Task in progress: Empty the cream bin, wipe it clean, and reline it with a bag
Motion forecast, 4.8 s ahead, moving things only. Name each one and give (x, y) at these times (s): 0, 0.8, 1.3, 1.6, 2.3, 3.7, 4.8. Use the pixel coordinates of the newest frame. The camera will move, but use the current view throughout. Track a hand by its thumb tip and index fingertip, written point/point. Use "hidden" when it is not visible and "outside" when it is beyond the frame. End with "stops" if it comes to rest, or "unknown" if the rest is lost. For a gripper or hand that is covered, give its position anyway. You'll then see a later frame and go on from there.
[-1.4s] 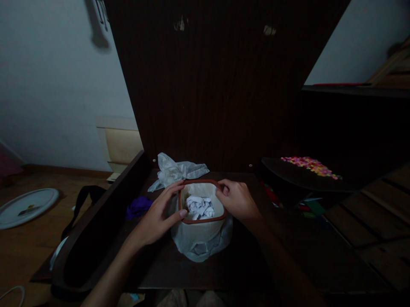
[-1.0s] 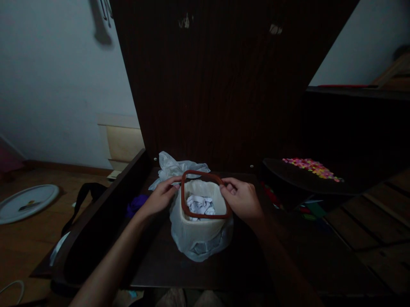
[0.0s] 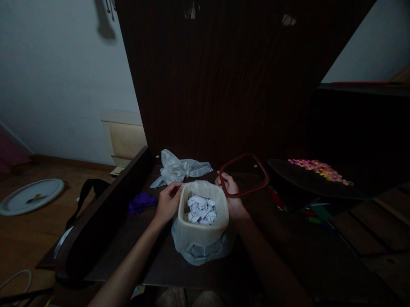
cream square bin: (203, 217) (203, 217) (203, 217) (203, 217) (203, 217) (201, 219) (159, 159)
brown bin rim ring: (243, 175) (245, 176) (204, 204) (202, 209) (204, 204) (201, 205) (161, 141)
white bin liner with crumpled paper: (203, 230) (203, 236) (203, 236) (203, 236) (203, 236) (202, 236) (156, 172)
left hand: (185, 187)/(185, 188) (173, 189)/(174, 185) (198, 194)/(195, 195) (195, 201)/(193, 196) (184, 179)/(186, 176) (192, 226)/(188, 184) (189, 193)/(189, 185)
right hand: (221, 173)/(218, 176) (234, 174)/(233, 173) (223, 194)/(220, 192) (223, 196)/(220, 196) (222, 195)/(219, 194) (215, 229)/(212, 186) (160, 159)/(175, 142)

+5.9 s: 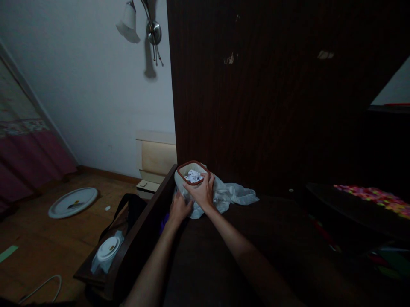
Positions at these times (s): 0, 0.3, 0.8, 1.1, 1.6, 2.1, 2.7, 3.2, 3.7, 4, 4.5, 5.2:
crumpled white plastic bag: (229, 194) (229, 194) (229, 194) (230, 195) (228, 192) (245, 199) stops
left hand: (192, 200)/(187, 189) (180, 200)/(177, 194) (196, 202)/(193, 208) (192, 206)/(190, 207) (200, 205)/(199, 208) (226, 239)/(229, 230) (231, 239)/(234, 224) (229, 241)/(235, 225) stops
right hand: (187, 184)/(200, 174) (191, 202)/(199, 182) (197, 204)/(191, 199) (220, 203)/(223, 189) (212, 203)/(211, 196) (243, 243)/(235, 229) (249, 243)/(241, 225) (252, 245)/(244, 227) stops

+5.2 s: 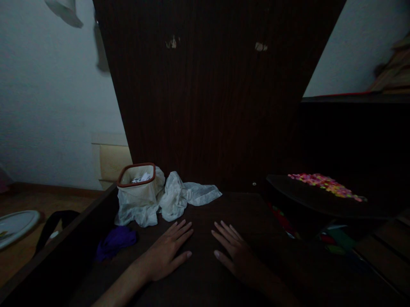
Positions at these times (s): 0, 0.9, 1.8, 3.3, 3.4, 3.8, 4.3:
cream square bin: (137, 186) (139, 185) (136, 178) (210, 222) (210, 222) (210, 222) (211, 227)
brown bin rim ring: (136, 175) (137, 175) (133, 168) (210, 211) (210, 211) (209, 210) (211, 216)
white bin liner with crumpled paper: (138, 198) (146, 194) (142, 188) (208, 250) (209, 251) (205, 250) (209, 258)
left hand: (189, 255)/(196, 231) (154, 190)/(150, 181) (145, 189)/(140, 187) (225, 241)/(210, 226) (225, 248)/(209, 218) (201, 235)/(184, 187) (213, 264)/(199, 201)

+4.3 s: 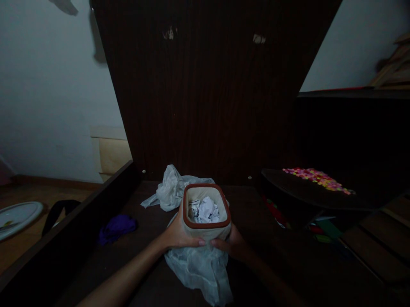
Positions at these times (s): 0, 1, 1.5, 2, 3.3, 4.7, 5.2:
cream square bin: (206, 216) (202, 217) (202, 219) (200, 219) (196, 212) stops
brown bin rim ring: (206, 206) (201, 204) (198, 208) (193, 208) (189, 193) (196, 177) (228, 195)
white bin liner with crumpled paper: (204, 244) (205, 239) (202, 241) (200, 240) (199, 232) stops
left hand: (206, 247)/(195, 192) (196, 231)/(189, 198) (200, 239)/(184, 195) (195, 240)/(184, 192) (194, 235)/(188, 199) (195, 237)/(186, 192) (194, 239)/(183, 193)
right hand: (213, 244)/(209, 210) (221, 222)/(219, 209) (219, 254)/(216, 206) (207, 248)/(210, 209) (203, 228)/(200, 183) (220, 198)/(211, 177) (242, 207)/(240, 191)

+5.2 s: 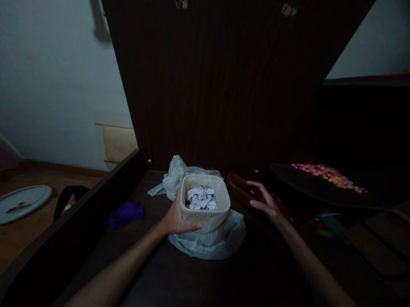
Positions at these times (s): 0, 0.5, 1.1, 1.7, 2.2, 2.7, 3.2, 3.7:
cream square bin: (204, 205) (205, 205) (207, 206) (208, 205) (208, 205) (208, 205) (210, 206) (219, 213)
brown bin rim ring: (247, 189) (248, 201) (249, 198) stops
left hand: (201, 228)/(189, 184) (203, 228)/(192, 185) (204, 231)/(194, 186) (186, 235)/(189, 186) (179, 216)/(180, 212) (177, 214)/(175, 213) (189, 211)/(188, 208) (182, 189)/(178, 194)
right hand: (249, 200)/(247, 184) (242, 211)/(248, 196) (244, 204)/(246, 193) (232, 219)/(226, 215) (241, 205)/(244, 211) (242, 207)/(242, 202) (213, 229)/(228, 181) (220, 234)/(233, 190)

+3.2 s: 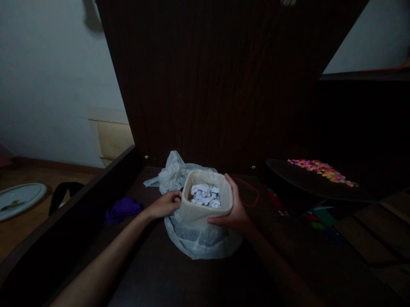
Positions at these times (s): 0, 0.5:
cream square bin: (207, 201) (216, 208)
left hand: (187, 207)/(185, 203) (180, 185)/(175, 189)
right hand: (210, 222)/(225, 176) (217, 227)/(231, 185)

